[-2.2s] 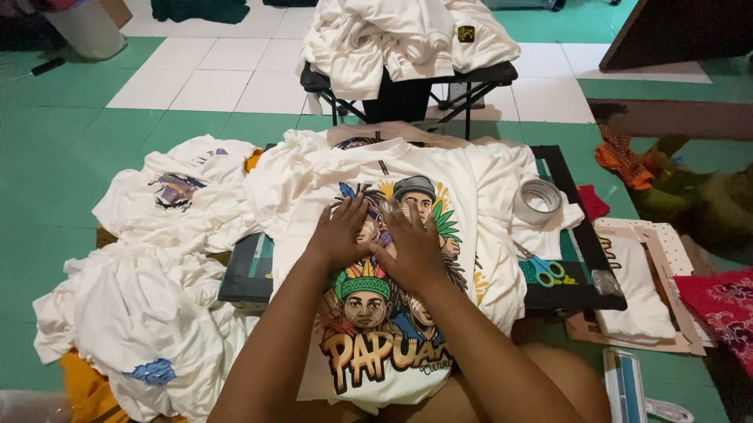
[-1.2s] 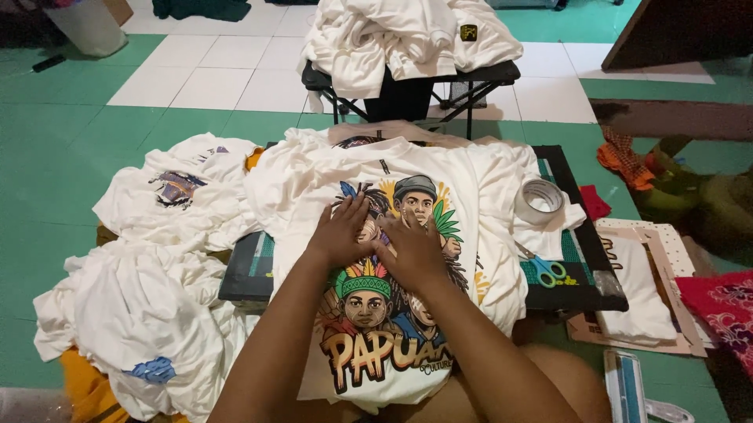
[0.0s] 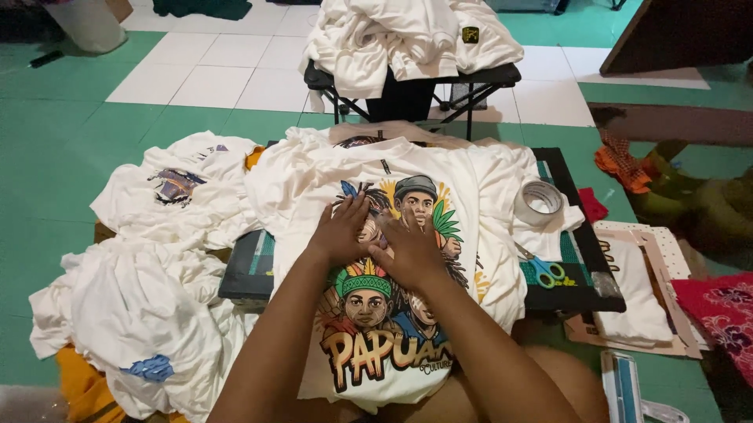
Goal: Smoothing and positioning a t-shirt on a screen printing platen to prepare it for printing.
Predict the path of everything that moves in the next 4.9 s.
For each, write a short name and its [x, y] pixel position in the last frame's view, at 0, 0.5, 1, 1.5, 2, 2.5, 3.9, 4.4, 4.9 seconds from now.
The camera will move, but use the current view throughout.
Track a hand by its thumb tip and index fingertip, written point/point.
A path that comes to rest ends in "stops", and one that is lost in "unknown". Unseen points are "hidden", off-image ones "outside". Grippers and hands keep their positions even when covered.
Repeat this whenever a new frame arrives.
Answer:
right hand: [369, 250]/[378, 219] [371, 249]/[380, 218] [371, 243]/[386, 204] [369, 248]/[381, 220] [369, 250]/[380, 220] [371, 242]/[386, 210] [369, 252]/[374, 231] [369, 248]/[373, 216] [371, 245]/[381, 208]

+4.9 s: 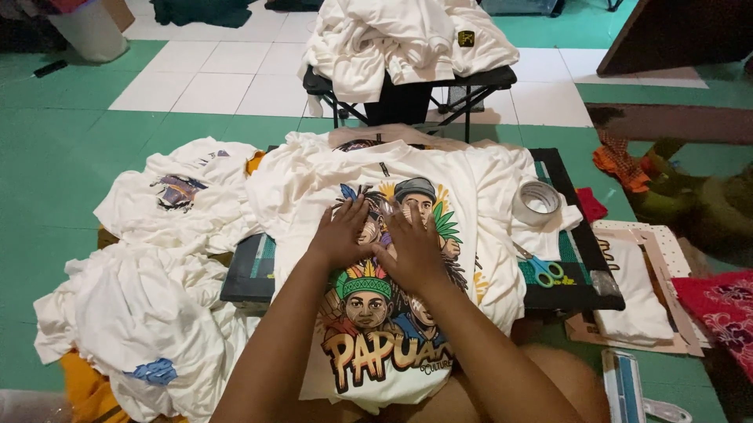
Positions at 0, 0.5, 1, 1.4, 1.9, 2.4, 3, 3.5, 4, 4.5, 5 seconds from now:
right hand: [371, 247]/[381, 210] [370, 249]/[381, 221] [371, 246]/[384, 218] [375, 246]/[389, 217] [376, 240]/[397, 193] [376, 241]/[387, 214] [382, 241]/[388, 211] [381, 244]/[389, 219] [382, 239]/[394, 203] [383, 239]/[394, 211] [387, 235]/[399, 202]

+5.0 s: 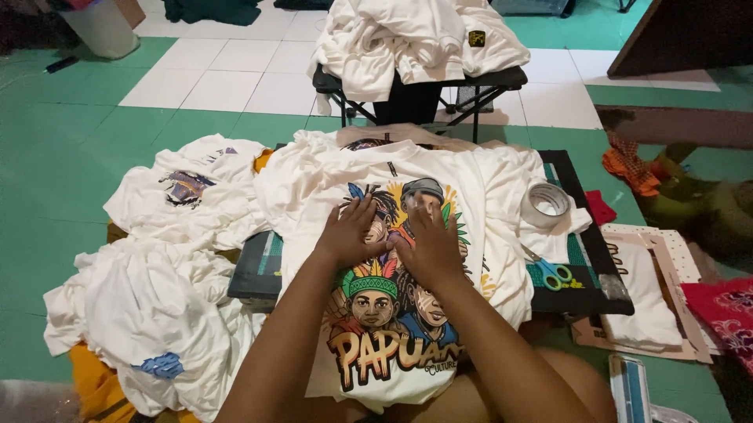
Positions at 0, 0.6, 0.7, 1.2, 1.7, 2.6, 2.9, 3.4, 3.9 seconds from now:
right hand: [394, 234]/[406, 201] [391, 236]/[404, 212] [392, 234]/[407, 203] [390, 234]/[406, 218] [393, 233]/[412, 206] [396, 244]/[406, 203] [394, 243]/[406, 207] [398, 241]/[405, 219] [398, 241]/[409, 222]

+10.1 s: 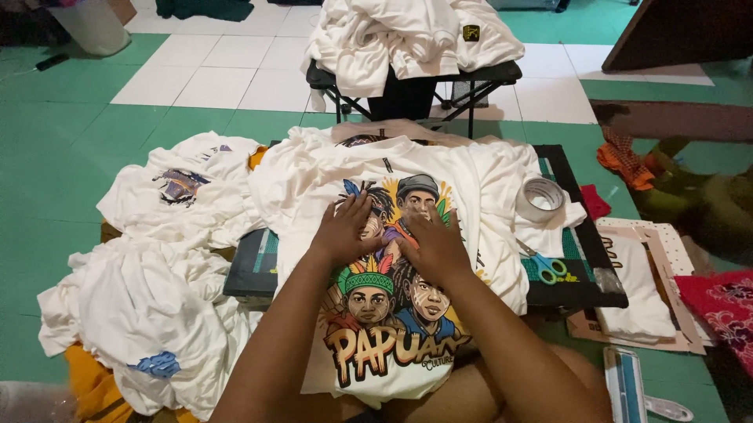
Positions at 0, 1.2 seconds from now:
left hand: [387, 241]/[371, 201] [402, 228]/[402, 196]

